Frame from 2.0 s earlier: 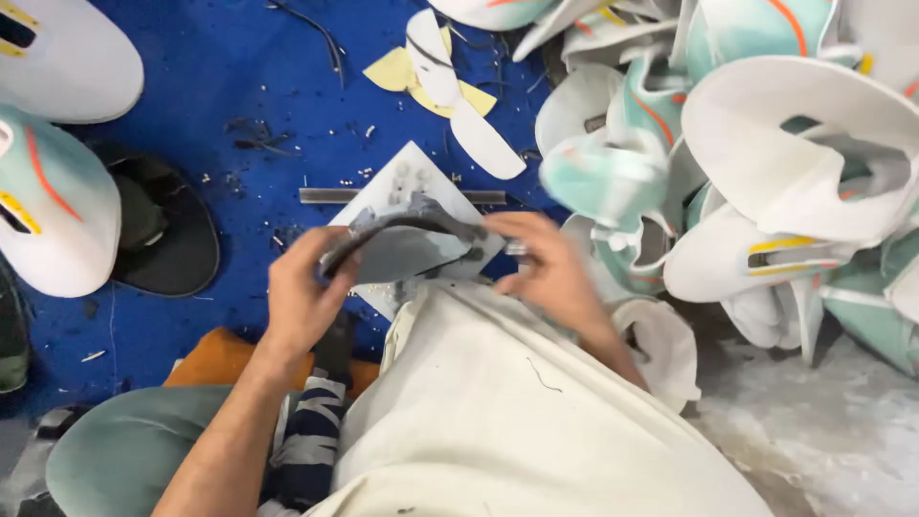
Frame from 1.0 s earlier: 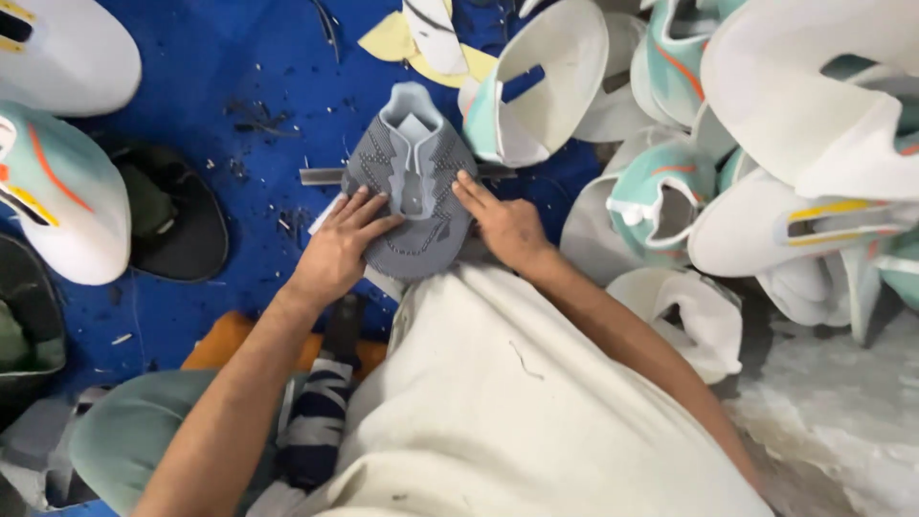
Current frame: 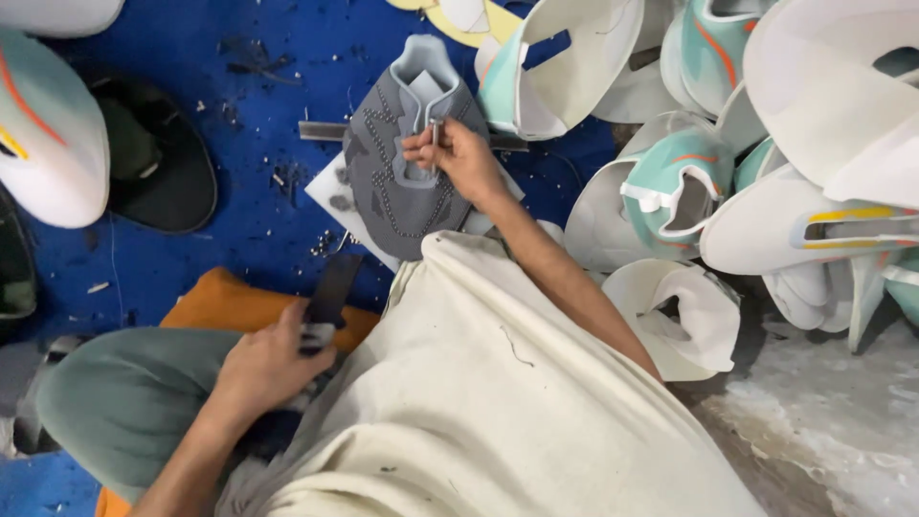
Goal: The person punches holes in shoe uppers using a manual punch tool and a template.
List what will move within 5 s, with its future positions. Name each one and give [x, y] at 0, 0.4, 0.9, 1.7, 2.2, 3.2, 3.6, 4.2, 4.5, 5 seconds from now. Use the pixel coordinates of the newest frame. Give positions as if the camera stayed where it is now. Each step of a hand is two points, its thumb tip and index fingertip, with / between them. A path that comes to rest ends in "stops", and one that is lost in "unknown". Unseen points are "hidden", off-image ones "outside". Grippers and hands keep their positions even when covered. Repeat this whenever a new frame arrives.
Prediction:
flat metal striking bar with cloth-wrapped handle: [316, 327] hidden [360, 240] [375, 233] [386, 225] hidden [331, 211] hidden [364, 227] [368, 240]
small metal hole punch: [434, 141] [431, 147] [473, 107] [436, 118] [455, 100] [428, 108] [433, 106] [402, 130] [401, 138] [398, 153]
left hand: [331, 354]/[300, 300] [349, 342]/[278, 246] [388, 299]/[358, 266] [374, 281]/[336, 272] [385, 268]/[347, 255] [384, 243]/[330, 223] [356, 272]/[323, 252] [331, 367]/[230, 323] [371, 281]/[336, 270] [374, 271]/[336, 255]
right hand: [423, 146]/[424, 142] [418, 158]/[425, 156] [468, 97]/[459, 104] [425, 114]/[420, 121] [449, 91]/[439, 106] [414, 112]/[411, 102] [421, 102]/[416, 103] [385, 142]/[387, 141] [396, 173]/[399, 168] [394, 158]/[380, 146]

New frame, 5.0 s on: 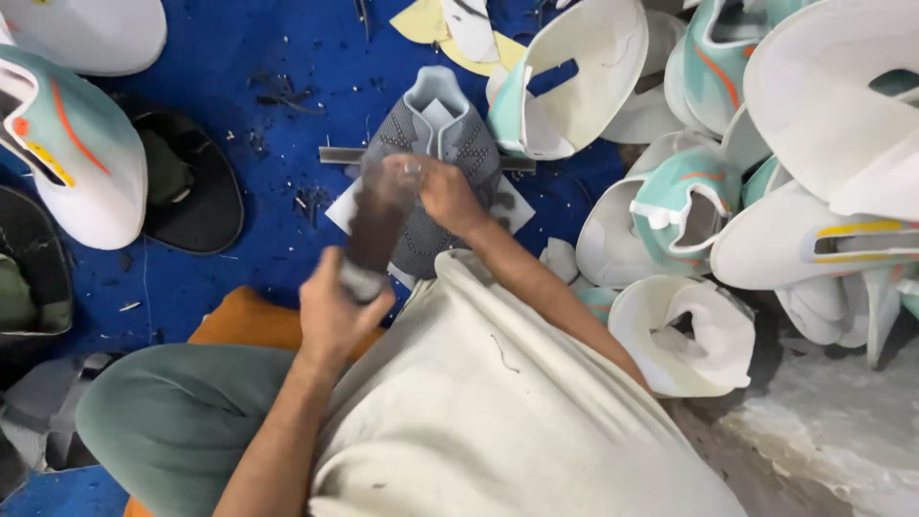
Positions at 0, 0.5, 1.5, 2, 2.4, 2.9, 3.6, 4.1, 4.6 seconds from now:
gray knit shoe upper: [431, 172] [431, 172] [431, 172] [431, 172] [431, 172] [386, 54] hidden hidden hidden
flat metal striking bar with cloth-wrapped handle: [370, 251] [282, 344] [392, 212] [393, 213] [352, 344] [326, 354] stops
small metal hole punch: [411, 169] [418, 144] [436, 100] [440, 118] [540, 112] [577, 124] hidden hidden hidden
white and teal shoe upper: [567, 80] [567, 80] [567, 80] [567, 80] [572, 72] [584, 71] [431, 58] [426, 163] [419, 174]
left hand: [386, 282]/[350, 267] [382, 289]/[332, 268] [392, 267]/[354, 255] [389, 264]/[352, 248] [370, 362]/[330, 347] [344, 40]/[312, 20] [383, 48]/[394, 19] [399, 250]/[425, 224] [370, 186]/[348, 159]
right hand: [407, 175]/[394, 163] [408, 149]/[407, 150] [430, 89]/[421, 94] [430, 115]/[422, 121] [513, 114]/[541, 91] [555, 124]/[570, 108] [479, 72]/[482, 27] [479, 238]/[461, 208] [519, 177]/[510, 152]

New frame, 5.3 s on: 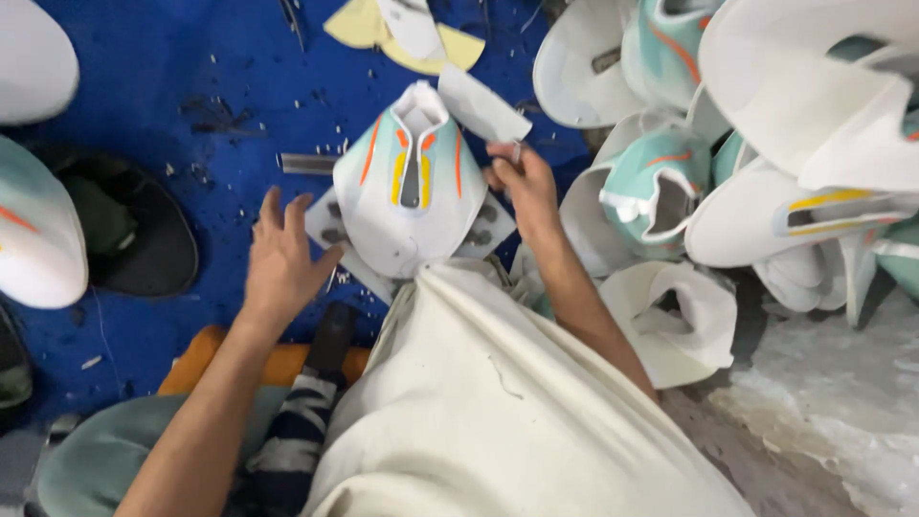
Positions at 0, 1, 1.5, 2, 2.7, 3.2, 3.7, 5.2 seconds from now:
flat metal striking bar with cloth-wrapped handle: [312, 391] [250, 275] [340, 262] [381, 246] [382, 237] [337, 281] [320, 224] [314, 274]
small metal hole punch: [514, 155] [419, 193] [432, 158] hidden hidden [424, 149] [437, 114] [397, 173]
left hand: [339, 248]/[304, 197] [352, 375]/[267, 291] [371, 317]/[338, 305] [390, 305]/[357, 283] [388, 292]/[354, 265] [390, 281]/[348, 256] [381, 305]/[325, 299] [360, 326]/[323, 324]
right hand: [494, 159]/[488, 151] [409, 199]/[396, 176] [422, 153]/[421, 160] [426, 185]/[424, 175] [421, 169]/[414, 156] [416, 155]/[414, 156] [425, 110]/[420, 118] [383, 173]/[380, 178]

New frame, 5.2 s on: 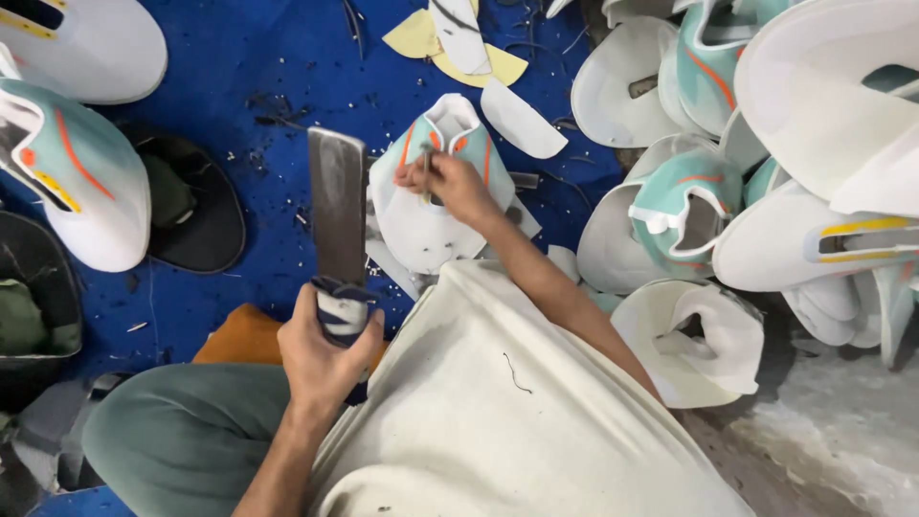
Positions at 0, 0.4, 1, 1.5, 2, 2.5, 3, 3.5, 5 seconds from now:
flat metal striking bar with cloth-wrapped handle: [340, 258] [305, 343] [202, 400] [319, 227] [367, 229] [379, 231] [225, 290] [342, 209] [378, 334]
small metal hole punch: [427, 172] [417, 187] [431, 155] [431, 130] [435, 131] [435, 123] [436, 114] [435, 104] [534, 196]
left hand: [379, 311]/[345, 306] [375, 307]/[352, 302] [385, 337]/[315, 314] [380, 291]/[344, 286] [391, 280]/[359, 271] [392, 273]/[363, 247] [378, 298]/[318, 272] [381, 264]/[350, 257] outside
right hand: [413, 170]/[410, 176] [410, 194]/[401, 177] [419, 155]/[419, 161] [418, 130]/[418, 135] [426, 126]/[420, 136] [428, 152]/[424, 146] [420, 117]/[414, 116] [427, 96]/[424, 108] [543, 182]/[524, 190]

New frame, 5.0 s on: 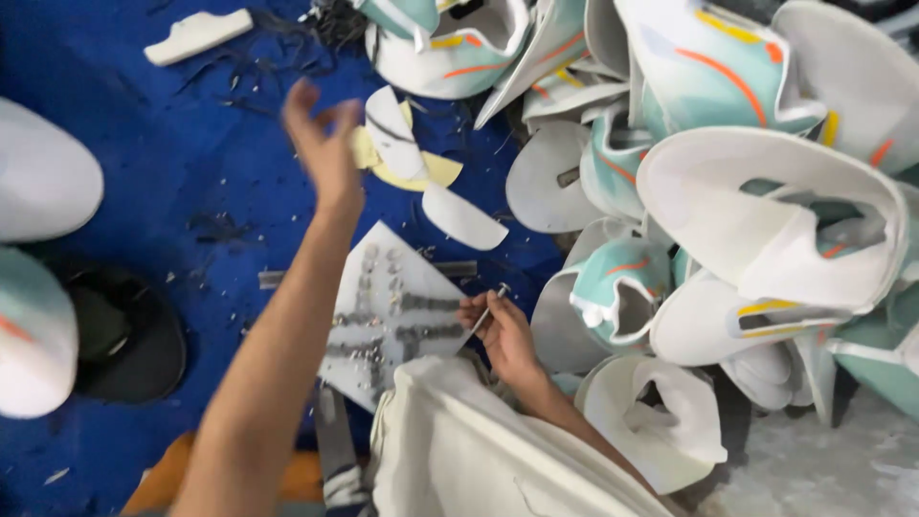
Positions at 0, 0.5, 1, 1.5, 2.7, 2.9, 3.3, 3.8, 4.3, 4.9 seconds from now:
flat metal striking bar with cloth-wrapped handle: [337, 460] [337, 460] [337, 460] [337, 460] [330, 470] [331, 463] [252, 500] [298, 398] [356, 390] outside
small metal hole punch: [488, 309] [511, 269] hidden hidden [488, 286] [456, 279] [398, 293] [398, 307] [410, 304] [399, 290]
white and teal shoe upper: [402, 17] [364, 93] [375, 335] [379, 299] [388, 319] stops
left hand: [352, 108]/[300, 85] [391, 167]/[389, 156] [341, 323]/[318, 280] [341, 366]/[356, 338] [369, 482]/[328, 431] [378, 501]/[344, 440] [236, 498]/[292, 469] [314, 481]/[267, 417] [362, 459]/[330, 432] outside/[258, 511]
right hand: [495, 295]/[478, 303] [504, 273]/[492, 265] [454, 324]/[444, 287] [451, 328]/[417, 293] [482, 281]/[476, 271] [447, 281]/[441, 279] [386, 299]/[382, 295] [387, 317]/[378, 301] [401, 312]/[397, 304] [392, 304]/[386, 299]

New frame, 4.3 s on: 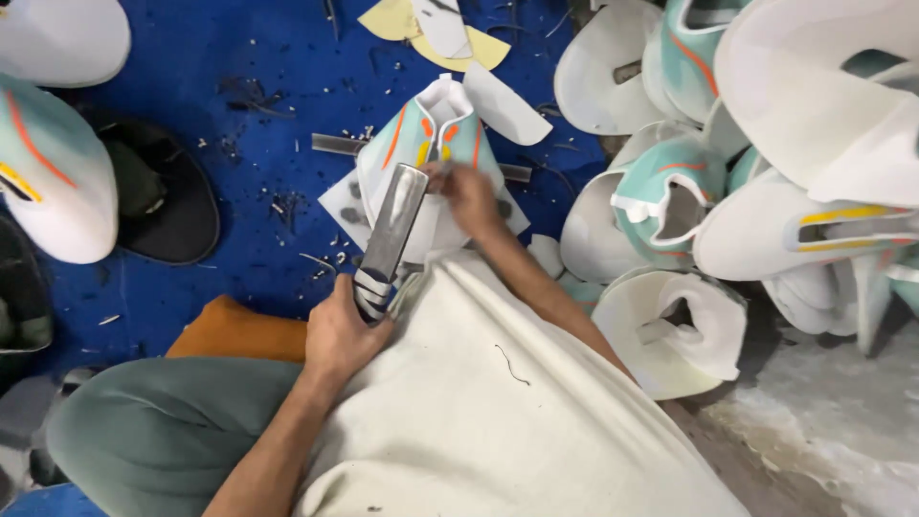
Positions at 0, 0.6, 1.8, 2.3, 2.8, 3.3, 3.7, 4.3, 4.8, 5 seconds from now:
flat metal striking bar with cloth-wrapped handle: [385, 258] [215, 396] [240, 191] [348, 193] [390, 205] [323, 176] [369, 213] [165, 383] [319, 230] [192, 385]
small metal hole punch: [442, 175] [432, 156] [446, 110] [456, 95] [457, 92] [458, 89] [457, 104] [403, 146] [414, 125] [413, 138]
left hand: [391, 313]/[361, 286] [380, 327]/[298, 294] [377, 265]/[314, 216] [388, 255]/[348, 235] [395, 256]/[363, 233] [390, 262]/[333, 229] [388, 259]/[358, 236] [336, 364]/[256, 320] [363, 288]/[321, 267] [361, 300]/[296, 273]
right hand: [433, 183]/[429, 175] [424, 171]/[419, 165] [429, 110]/[431, 113] [455, 82]/[447, 91] [421, 127]/[418, 114] [440, 92]/[437, 93] [453, 104]/[448, 98] [393, 152]/[391, 158] [406, 120]/[403, 133] [399, 141]/[399, 149]

